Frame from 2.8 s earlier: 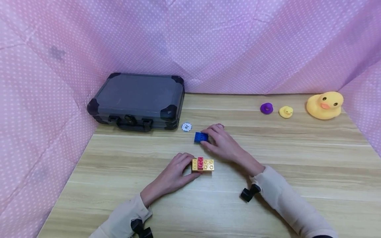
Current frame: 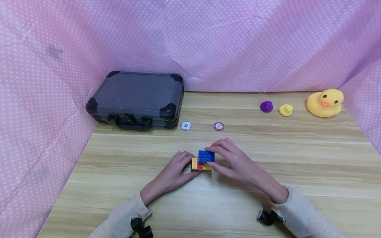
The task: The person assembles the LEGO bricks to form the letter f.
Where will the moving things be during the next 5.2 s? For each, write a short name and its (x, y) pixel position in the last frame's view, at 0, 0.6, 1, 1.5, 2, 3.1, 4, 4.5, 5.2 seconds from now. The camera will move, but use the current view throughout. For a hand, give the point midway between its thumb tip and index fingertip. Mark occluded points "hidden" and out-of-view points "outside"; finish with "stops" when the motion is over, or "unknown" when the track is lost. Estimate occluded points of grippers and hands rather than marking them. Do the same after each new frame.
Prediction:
blue curved LEGO brick: (206, 157) (206, 159) (206, 159) (205, 160) (206, 160) (206, 160) (206, 156) (206, 146) (205, 141)
yellow and red LEGO assembly: (201, 166) (199, 166) (199, 166) (199, 166) (199, 167) (199, 166) (200, 164) (201, 157) (200, 153)
left hand: (198, 168) (198, 168) (198, 168) (198, 168) (198, 168) (197, 169) (193, 162) (193, 155) (193, 152)
right hand: (206, 159) (206, 161) (205, 163) (205, 162) (204, 162) (210, 166) (210, 165) (210, 158) (208, 152)

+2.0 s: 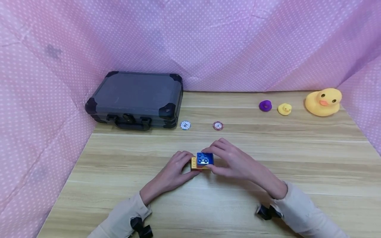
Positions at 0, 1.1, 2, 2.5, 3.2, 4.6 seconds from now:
blue curved LEGO brick: (205, 159) (205, 159) (206, 156) (205, 146) (204, 140) (204, 142)
yellow and red LEGO assembly: (198, 166) (198, 166) (200, 164) (200, 157) (199, 152) (199, 152)
left hand: (197, 168) (197, 168) (192, 162) (192, 155) (192, 151) (192, 152)
right hand: (204, 162) (209, 166) (209, 165) (209, 157) (207, 152) (207, 153)

